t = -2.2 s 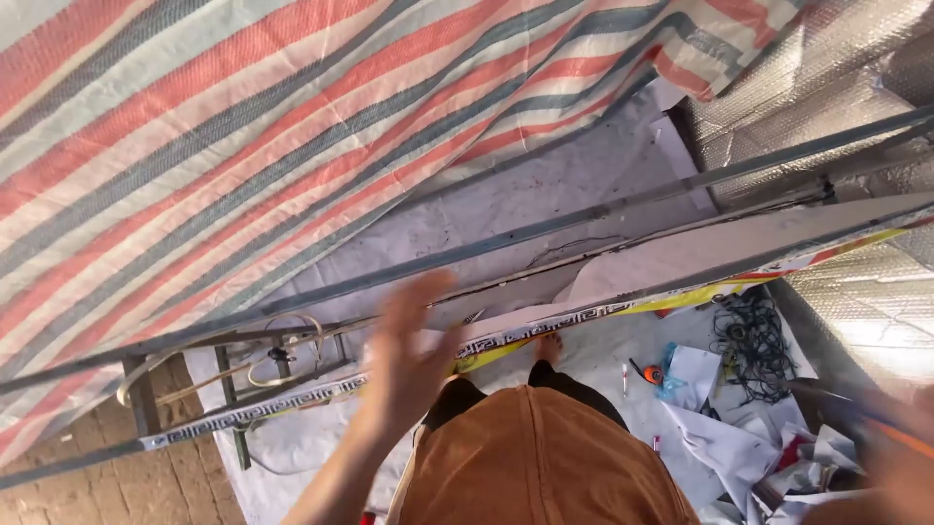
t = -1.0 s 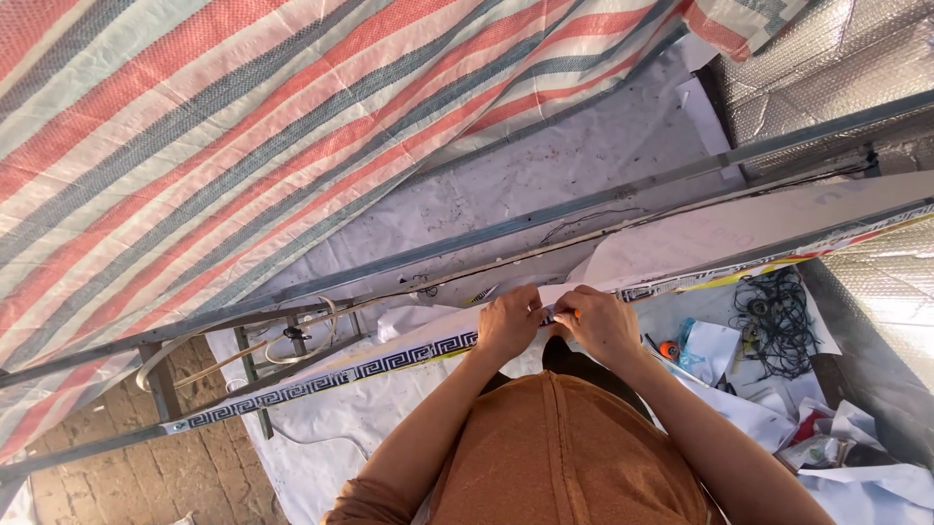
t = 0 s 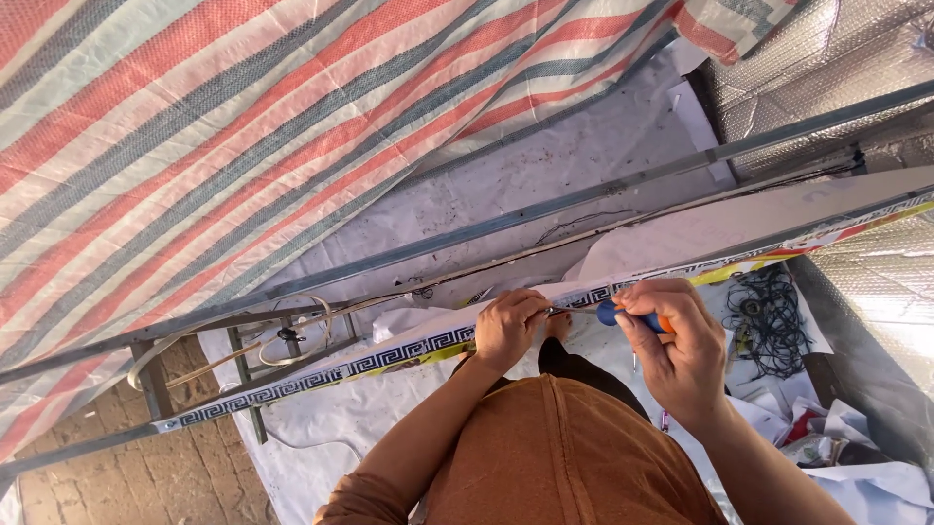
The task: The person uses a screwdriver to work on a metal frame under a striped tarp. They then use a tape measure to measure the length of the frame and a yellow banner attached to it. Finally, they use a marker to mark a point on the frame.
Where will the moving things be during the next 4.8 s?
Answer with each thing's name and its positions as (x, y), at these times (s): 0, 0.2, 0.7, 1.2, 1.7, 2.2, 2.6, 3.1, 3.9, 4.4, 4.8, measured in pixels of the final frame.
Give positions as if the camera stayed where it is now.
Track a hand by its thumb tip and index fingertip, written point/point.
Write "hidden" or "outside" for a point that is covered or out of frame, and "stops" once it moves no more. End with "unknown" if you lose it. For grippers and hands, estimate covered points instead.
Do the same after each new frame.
blue and orange screwdriver: (625, 315) (625, 318) (626, 317) (618, 311) (603, 322) (594, 311) (591, 318) (570, 316) (582, 314) (604, 324) (618, 323)
right hand: (622, 311)/(629, 311) (623, 312)/(631, 312) (624, 310)/(638, 317) (616, 314)/(623, 301) (612, 345)/(606, 323) (575, 331)/(593, 299) (589, 336)/(589, 318) (566, 336)/(573, 316) (602, 337)/(593, 319) (631, 352)/(619, 320) (635, 344)/(645, 314)

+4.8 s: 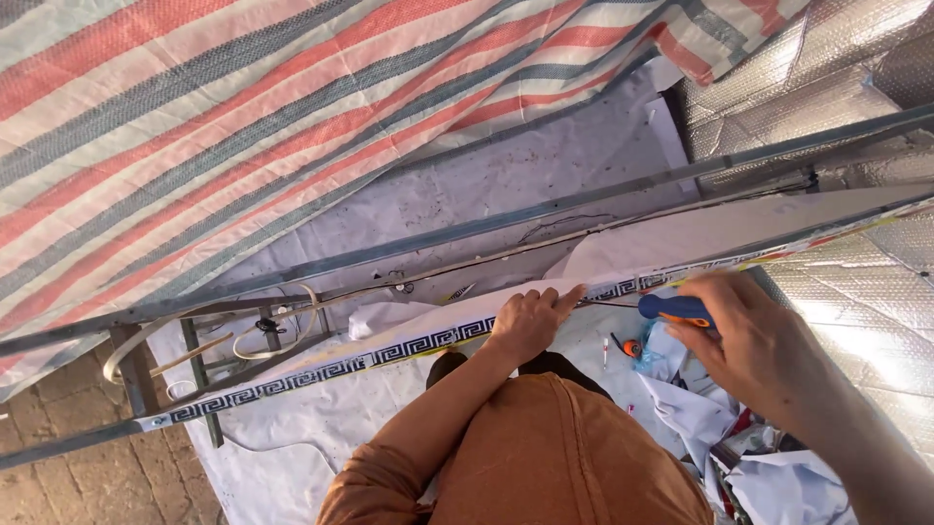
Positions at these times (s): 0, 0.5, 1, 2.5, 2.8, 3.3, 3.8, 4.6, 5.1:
right hand: (681, 329)/(693, 299) (693, 342)/(690, 306) (691, 345)/(713, 309) (698, 362)/(687, 315) (698, 351)/(693, 310) (719, 353)/(703, 307) (703, 344)/(697, 298) (690, 347)/(701, 285) (687, 337)/(712, 295)

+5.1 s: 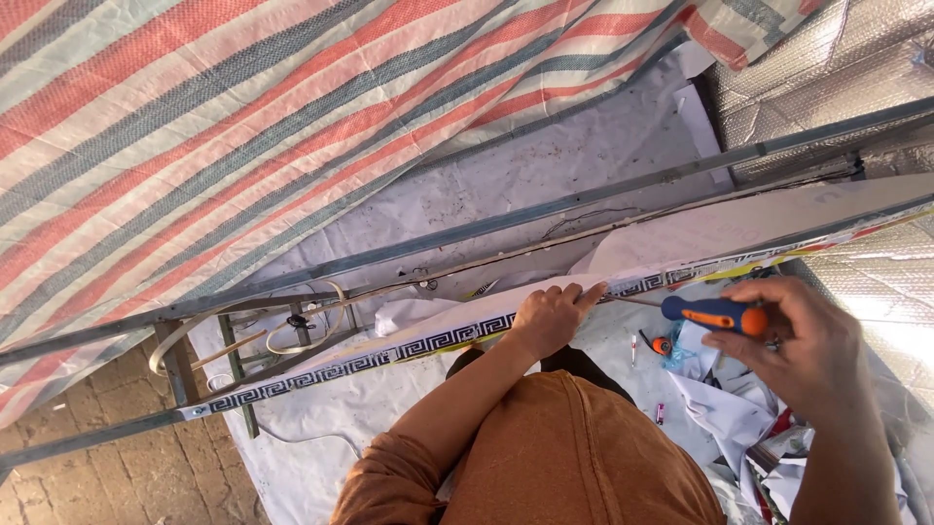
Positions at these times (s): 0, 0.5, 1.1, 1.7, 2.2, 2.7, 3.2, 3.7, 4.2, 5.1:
blue and orange screwdriver: (695, 311) (695, 314) (691, 315) (698, 318) (703, 313) (692, 324) (697, 303) (704, 303) (707, 299) (709, 292)
left hand: (574, 312)/(603, 281) (580, 309)/(602, 278) (581, 308)/(602, 277) (579, 307)/(602, 278) (580, 313)/(593, 291) (593, 314)/(597, 290) (595, 310)/(596, 279) (598, 310)/(596, 277) (586, 314)/(596, 272) (585, 314)/(596, 271)
right hand: (712, 341)/(739, 296) (700, 348)/(721, 309) (700, 352)/(717, 303) (711, 356)/(722, 306) (722, 353)/(742, 304) (702, 362)/(705, 314) (724, 335)/(712, 301) (722, 336)/(702, 300) (711, 329)/(702, 290) (706, 321)/(696, 285)

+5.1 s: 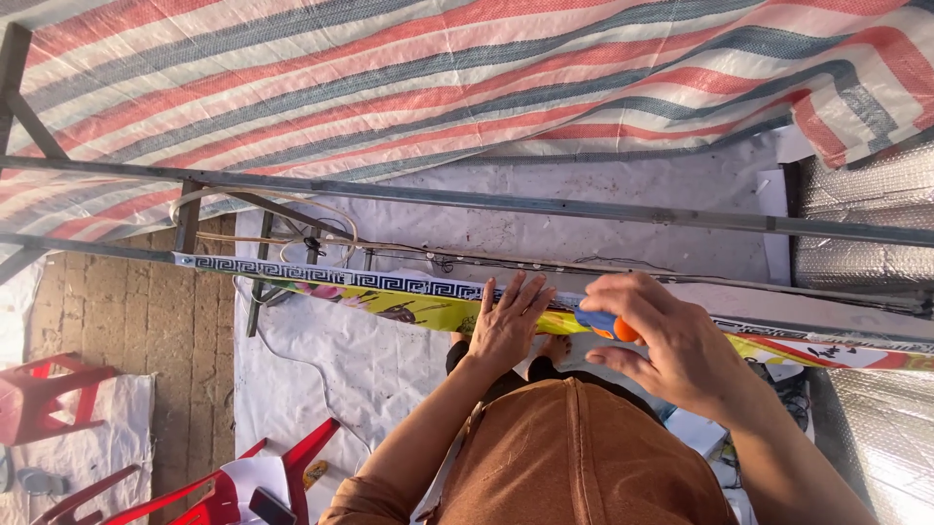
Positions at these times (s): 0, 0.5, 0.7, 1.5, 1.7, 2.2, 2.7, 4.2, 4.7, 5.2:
blue and orange screwdriver: (600, 321) (600, 323) (622, 332) outside outside outside outside hidden hidden outside
left hand: (530, 328)/(550, 290) (519, 331)/(532, 294) (444, 321)/(445, 290) (521, 328)/(526, 309) (556, 320)/(561, 302) (612, 317)/(610, 298) (721, 347)/(723, 327) outside outside outside
right hand: (590, 347)/(589, 309) (600, 340)/(598, 304) (631, 356)/(633, 317) outside outside outside outside/(881, 511) outside outside outside

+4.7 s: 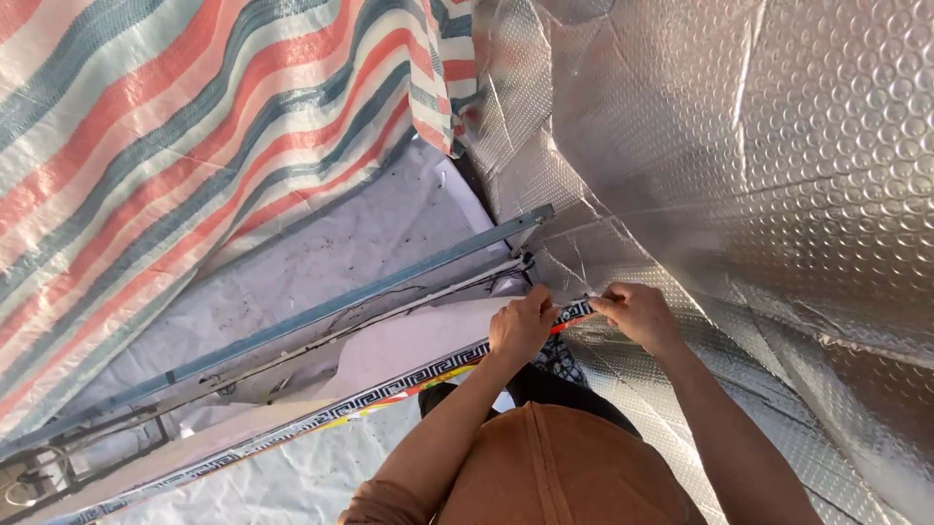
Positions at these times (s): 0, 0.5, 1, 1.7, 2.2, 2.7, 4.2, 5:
blue and orange screwdriver: hidden (688, 345) (629, 313) (592, 301) (637, 297) (674, 293) outside outside
left hand: (556, 312)/(543, 315) (551, 309)/(545, 303) (562, 314)/(565, 303) (552, 311)/(558, 300) (592, 310)/(599, 294) (590, 298)/(604, 286) (165, 476)/(160, 461) (169, 462)/(165, 447)
right hand: (595, 303)/(601, 310) (706, 323)/(714, 313) (650, 294)/(648, 292) (589, 312)/(591, 283) unknown

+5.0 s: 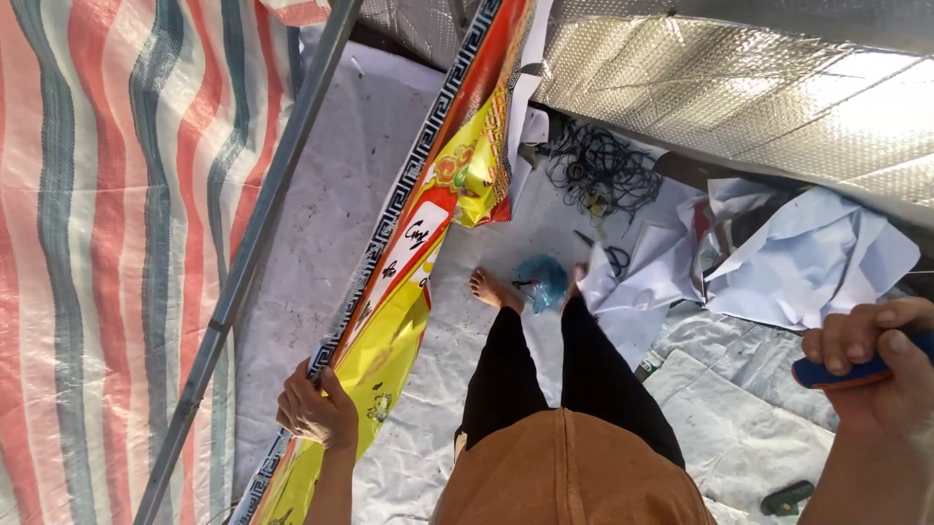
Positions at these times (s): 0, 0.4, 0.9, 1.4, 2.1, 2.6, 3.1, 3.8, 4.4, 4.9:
blue and orange screwdriver: (861, 365) (720, 277) (606, 364) hidden hidden (689, 316) (623, 436) outside outside outside
orange and black tape measure: hidden hidden hidden hidden (546, 275) (647, 306) (623, 482) outside outside outside
left hand: (326, 367)/(311, 362) (370, 353)/(334, 346) (522, 350)/(518, 351) (484, 266)/(473, 264) (545, 276)/(544, 275) (645, 316)/(652, 309) outside outside outside outside
right hand: (894, 340)/(891, 322) (686, 286)/(691, 277) (611, 365)/(600, 350) unknown

